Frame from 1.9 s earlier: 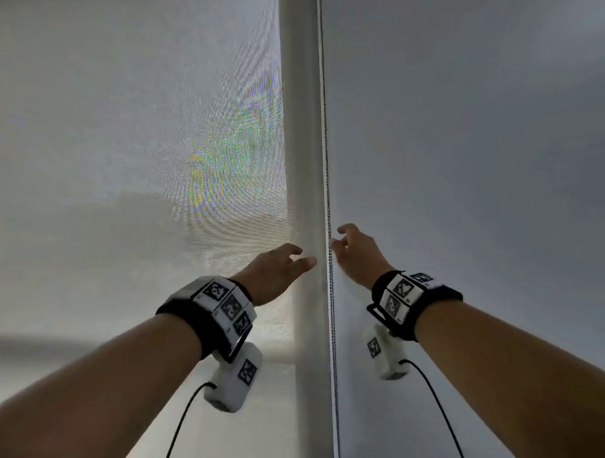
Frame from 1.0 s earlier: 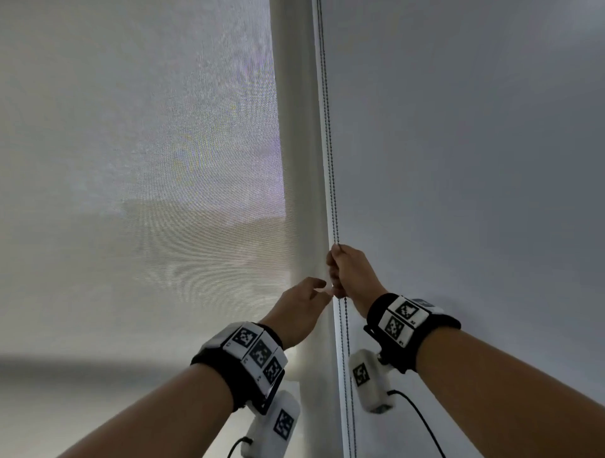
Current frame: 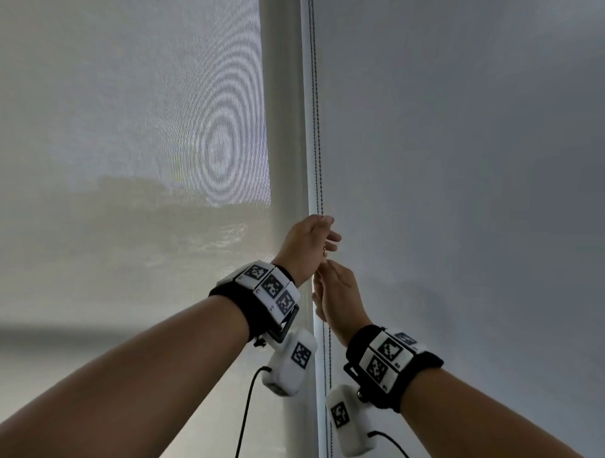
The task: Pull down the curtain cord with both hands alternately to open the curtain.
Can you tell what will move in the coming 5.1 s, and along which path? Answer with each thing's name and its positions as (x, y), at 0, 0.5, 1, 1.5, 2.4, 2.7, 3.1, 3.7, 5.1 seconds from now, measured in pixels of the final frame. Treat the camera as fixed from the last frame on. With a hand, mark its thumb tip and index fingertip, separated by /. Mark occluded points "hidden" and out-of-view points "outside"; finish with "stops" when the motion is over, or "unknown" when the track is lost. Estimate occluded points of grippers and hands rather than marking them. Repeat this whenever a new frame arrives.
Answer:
beaded curtain cord: (321, 210) (322, 208) (316, 229) (322, 273) (325, 292) (328, 276) (317, 254) (327, 284) (313, 259)
beige roller blind: (156, 222) (156, 223) (154, 241) (150, 237) (137, 205) (141, 204) (136, 199) (104, 156) (134, 109)
left hand: (328, 216)/(338, 221) (325, 221)/(338, 235) (322, 242)/(334, 256) (337, 324)/(339, 334) (324, 228)/(348, 238) (329, 232)/(336, 259) (322, 244)/(333, 263) (336, 364)/(348, 389) (315, 278)/(323, 291)
right hand: (321, 256)/(322, 281) (322, 335)/(320, 366) (333, 223)/(314, 234) (319, 185)/(303, 206) (319, 306)/(322, 342) (320, 322)/(320, 358) (340, 241)/(317, 239) (318, 190)/(314, 220) (330, 218)/(310, 227)

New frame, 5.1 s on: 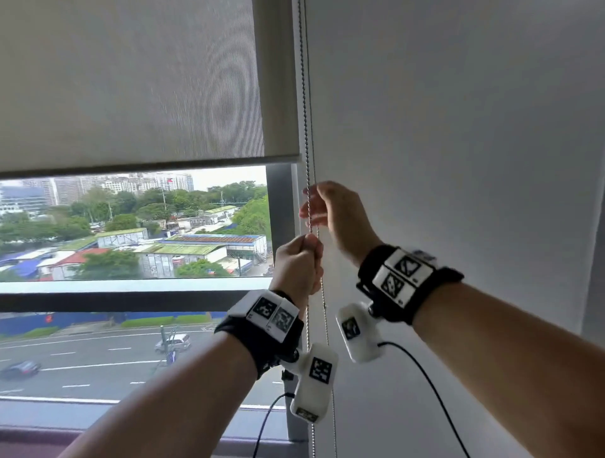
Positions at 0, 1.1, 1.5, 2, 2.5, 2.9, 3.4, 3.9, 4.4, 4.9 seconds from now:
beaded curtain cord: (310, 227) (311, 252) (309, 214) (314, 243) (320, 225) (314, 249) (313, 222) (312, 239) (321, 245) (312, 243)
left hand: (312, 244)/(320, 254) (304, 202)/(323, 211) (309, 220)/(318, 230) (319, 300)/(333, 305) (304, 247)/(325, 254) (308, 212)/(328, 222) (312, 240)/(321, 242) (315, 309)/(328, 314) (310, 279)/(323, 275) (308, 206)/(326, 212)
right hand: (325, 188)/(307, 197) (309, 264)/(306, 284) (320, 247)/(306, 265) (313, 156)/(297, 164) (317, 187)/(305, 204) (312, 262)/(307, 284) (323, 252)/(311, 262) (310, 159)/(296, 172) (320, 188)/(312, 202) (317, 261)/(312, 277)

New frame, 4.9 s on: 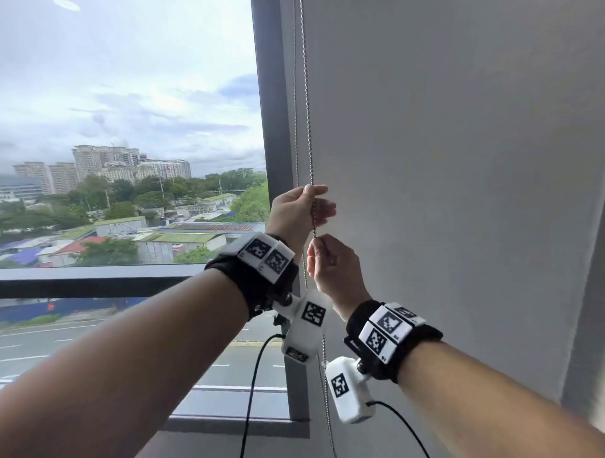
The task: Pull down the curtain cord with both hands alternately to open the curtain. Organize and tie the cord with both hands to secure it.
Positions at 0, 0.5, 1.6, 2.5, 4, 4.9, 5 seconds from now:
beaded curtain cord: (314, 227) (312, 198) (322, 190) (310, 196) (310, 211) (311, 195) (315, 193)
left hand: (310, 188)/(328, 194) (308, 231)/(318, 215) (305, 224)/(325, 231) (306, 215)/(320, 202) (307, 219)/(299, 208) (312, 218)/(318, 230) (315, 217)/(326, 226)
right hand: (318, 245)/(313, 261) (326, 219)/(320, 239) (323, 186)/(314, 200) (320, 218)/(308, 231) (309, 237)/(303, 246) (325, 179)/(315, 185) (324, 176)/(305, 179)

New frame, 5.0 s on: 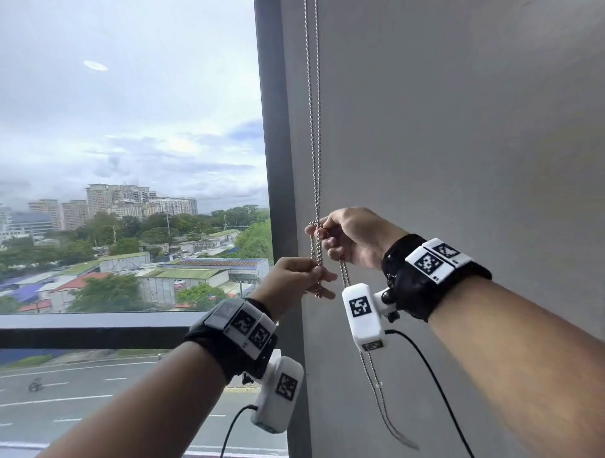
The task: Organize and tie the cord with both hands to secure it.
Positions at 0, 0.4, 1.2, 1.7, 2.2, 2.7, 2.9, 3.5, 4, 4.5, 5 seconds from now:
beaded curtain cord: (319, 246) (311, 233) (307, 241) (305, 242) (303, 247) (299, 246) (295, 247) (297, 247) (301, 226) stops
left hand: (319, 270)/(331, 280) (319, 256)/(324, 255) (328, 267)/(330, 248) (325, 261)/(332, 244) (324, 273)/(325, 229) (324, 273)/(313, 230) (321, 278)/(323, 240) (323, 271)/(326, 255) (323, 268)/(298, 229) (312, 268)/(294, 232) (314, 268)/(299, 233)
right hand: (328, 228)/(309, 231) (318, 224)/(306, 224) (301, 241)/(306, 236) (313, 240)/(305, 240) (303, 254)/(303, 257) (290, 262)/(294, 264) (298, 256)/(295, 264) (287, 260)/(288, 264) (317, 221)/(316, 227) (330, 192)/(330, 191) (320, 179)/(352, 207)

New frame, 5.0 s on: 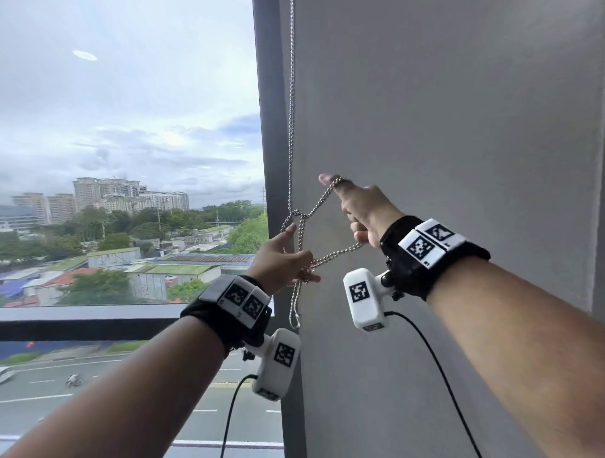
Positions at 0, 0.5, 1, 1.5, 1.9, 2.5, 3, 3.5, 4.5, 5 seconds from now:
beaded curtain cord: (299, 219) (294, 227) (297, 242) (307, 267) (320, 268) (311, 290) (326, 302) (303, 291) (314, 246) (321, 253)
left hand: (311, 258)/(297, 225) (293, 254)/(281, 229) (299, 254)/(303, 249) (301, 268)/(310, 275) (316, 264)/(321, 262) (320, 276)/(310, 272) (331, 302)/(333, 306) (306, 302)/(315, 308) (304, 270)/(309, 279) (327, 262)/(326, 268)
right hand: (317, 173)/(347, 200) (349, 234)/(361, 240) (306, 262)/(299, 277) (320, 315)/(318, 336) (322, 299)/(315, 313) (322, 309)/(317, 324) (331, 343)/(325, 352) (338, 350)/(359, 360) (310, 247)/(315, 254) (320, 253)/(323, 262)

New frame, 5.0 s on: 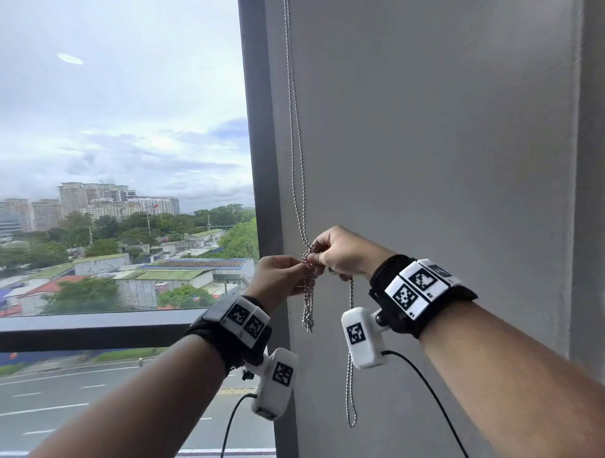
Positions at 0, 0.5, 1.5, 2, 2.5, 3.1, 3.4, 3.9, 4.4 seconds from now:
beaded curtain cord: (308, 257) (312, 258) (316, 262) (314, 261) (323, 263) (317, 279) (316, 297) (310, 311) (311, 321)
left hand: (314, 265)/(313, 271) (311, 266)/(311, 274) (327, 272)/(323, 277) (299, 269)/(302, 266) (278, 310)/(267, 317) (320, 295)/(316, 302) (315, 320)/(314, 323) (304, 341)/(300, 346) (310, 336)/(307, 342)
right hand: (308, 257)/(310, 265) (310, 259)/(312, 266) (322, 261)/(307, 256) (322, 258)/(310, 258) (329, 260)/(318, 264) (307, 271)/(315, 286) (309, 290)/(311, 307) (303, 305)/(306, 318) (303, 313)/(304, 327)

